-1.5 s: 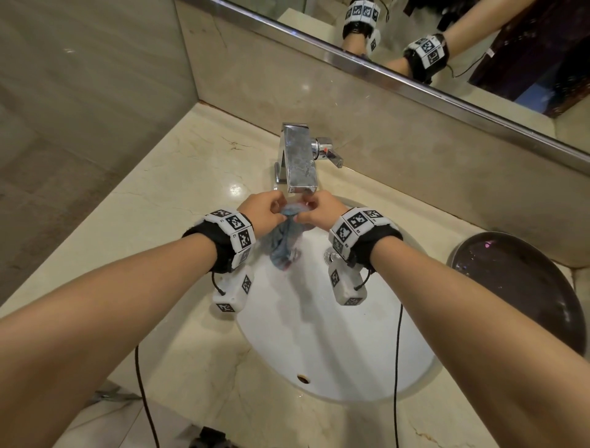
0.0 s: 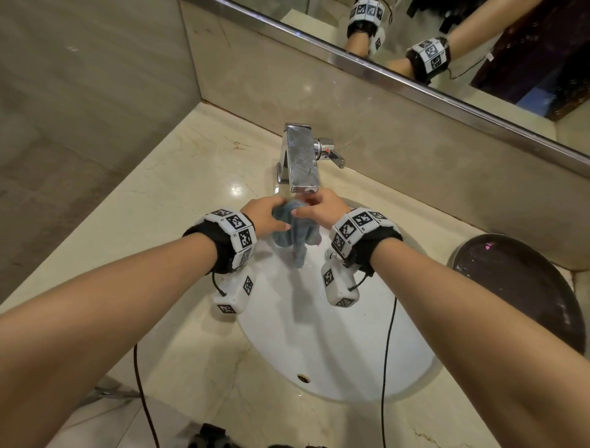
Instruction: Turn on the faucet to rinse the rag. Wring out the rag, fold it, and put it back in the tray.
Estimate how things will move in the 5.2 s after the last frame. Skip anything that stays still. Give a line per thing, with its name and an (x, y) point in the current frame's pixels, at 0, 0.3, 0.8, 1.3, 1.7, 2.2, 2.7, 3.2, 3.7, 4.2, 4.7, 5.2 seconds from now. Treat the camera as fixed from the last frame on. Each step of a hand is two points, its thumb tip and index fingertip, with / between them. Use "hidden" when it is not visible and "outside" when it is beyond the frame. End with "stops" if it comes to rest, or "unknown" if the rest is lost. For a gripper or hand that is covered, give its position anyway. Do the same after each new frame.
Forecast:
blue and pink striped rag: (296, 231) (292, 235) (296, 234) (296, 234) (290, 231) (279, 236) (292, 243) (320, 214) (324, 223) (357, 202) (367, 217) (361, 225)
left hand: (289, 226)/(289, 206) (284, 208)/(289, 204) (294, 229)/(293, 207) (293, 216)/(281, 211) (292, 212)/(286, 209) (292, 215)/(285, 208) (304, 226)/(297, 218) (334, 186)/(329, 178) (288, 221)/(279, 213) (375, 239)/(375, 198) (376, 242)/(379, 236) (358, 231)/(350, 226)
right hand: (293, 211)/(293, 202) (307, 226)/(307, 220) (295, 214)/(293, 208) (311, 219)/(315, 221) (302, 212)/(301, 200) (345, 177)/(340, 166) (324, 214)/(327, 193) (299, 230)/(308, 218) (340, 221)/(331, 196) (370, 193)/(357, 166) (376, 242)/(367, 173) (362, 229)/(369, 222)

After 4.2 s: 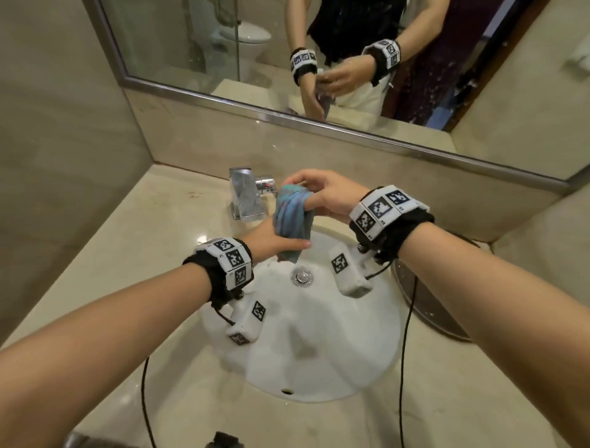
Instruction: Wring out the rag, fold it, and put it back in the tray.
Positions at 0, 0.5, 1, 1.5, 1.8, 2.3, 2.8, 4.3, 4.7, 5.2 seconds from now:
blue and pink striped rag: (292, 218) (305, 228) (305, 238) (317, 232) (311, 216) (309, 225) (306, 227) (312, 227) (310, 226) (303, 227)
left hand: (313, 244)/(308, 212) (317, 247)/(316, 241) (303, 243)/(298, 240) (310, 236)/(313, 217) (309, 227)/(308, 225) (309, 233)/(300, 225) (304, 231)/(294, 213) (304, 216)/(295, 212) (301, 222)/(295, 214) (290, 222)/(286, 213)
right hand: (300, 208)/(283, 189) (319, 248)/(297, 194) (305, 240)/(312, 234) (312, 248)/(309, 239) (316, 233)/(317, 194) (313, 229)/(316, 222) (304, 244)/(312, 247) (307, 243)/(319, 245) (315, 236)/(316, 240) (298, 244)/(307, 229)

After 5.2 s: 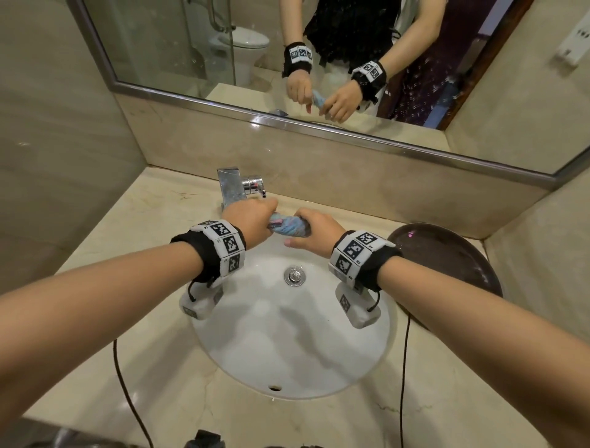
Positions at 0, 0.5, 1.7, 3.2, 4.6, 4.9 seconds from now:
blue and pink striped rag: (289, 224) (259, 223) (109, 215) (102, 231) (56, 227) (67, 245)
left hand: (275, 220)/(271, 211) (256, 234)/(249, 210) (101, 230)/(103, 209) (42, 167)/(41, 182) outside outside
right hand: (283, 242)/(293, 227) (254, 216)/(260, 213) (61, 145)/(49, 154) (120, 199)/(138, 197) (104, 159)/(106, 162) (139, 207)/(137, 206)

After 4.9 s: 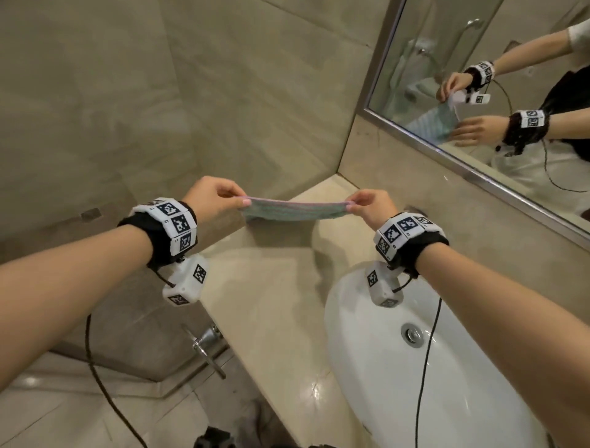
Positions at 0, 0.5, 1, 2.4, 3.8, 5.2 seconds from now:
blue and pink striped rag: (295, 210) (285, 286) (285, 279) (282, 272) (253, 275) (349, 200)
left hand: (249, 201)/(248, 199) (237, 315)/(238, 315) (234, 271)/(238, 272) (245, 298)/(249, 292) (235, 286)/(226, 277) (329, 188)/(342, 205)
right hand: (346, 206)/(344, 204) (337, 308)/(337, 308) (334, 266)/(332, 265) (327, 279)/(333, 286) (272, 277)/(280, 278) (362, 189)/(363, 176)

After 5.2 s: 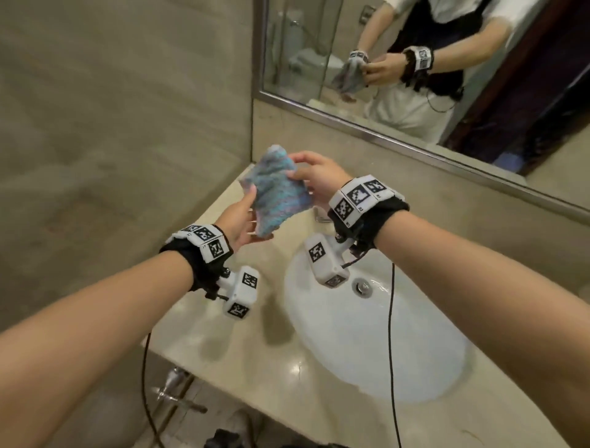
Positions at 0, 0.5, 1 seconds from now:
blue and pink striped rag: (277, 191) (408, 230) (522, 293)
left hand: (253, 185)/(271, 197) (389, 225)/(393, 215) (502, 286)/(505, 274)
right hand: (286, 177)/(282, 165) (430, 231)/(430, 218) (548, 302)/(535, 287)

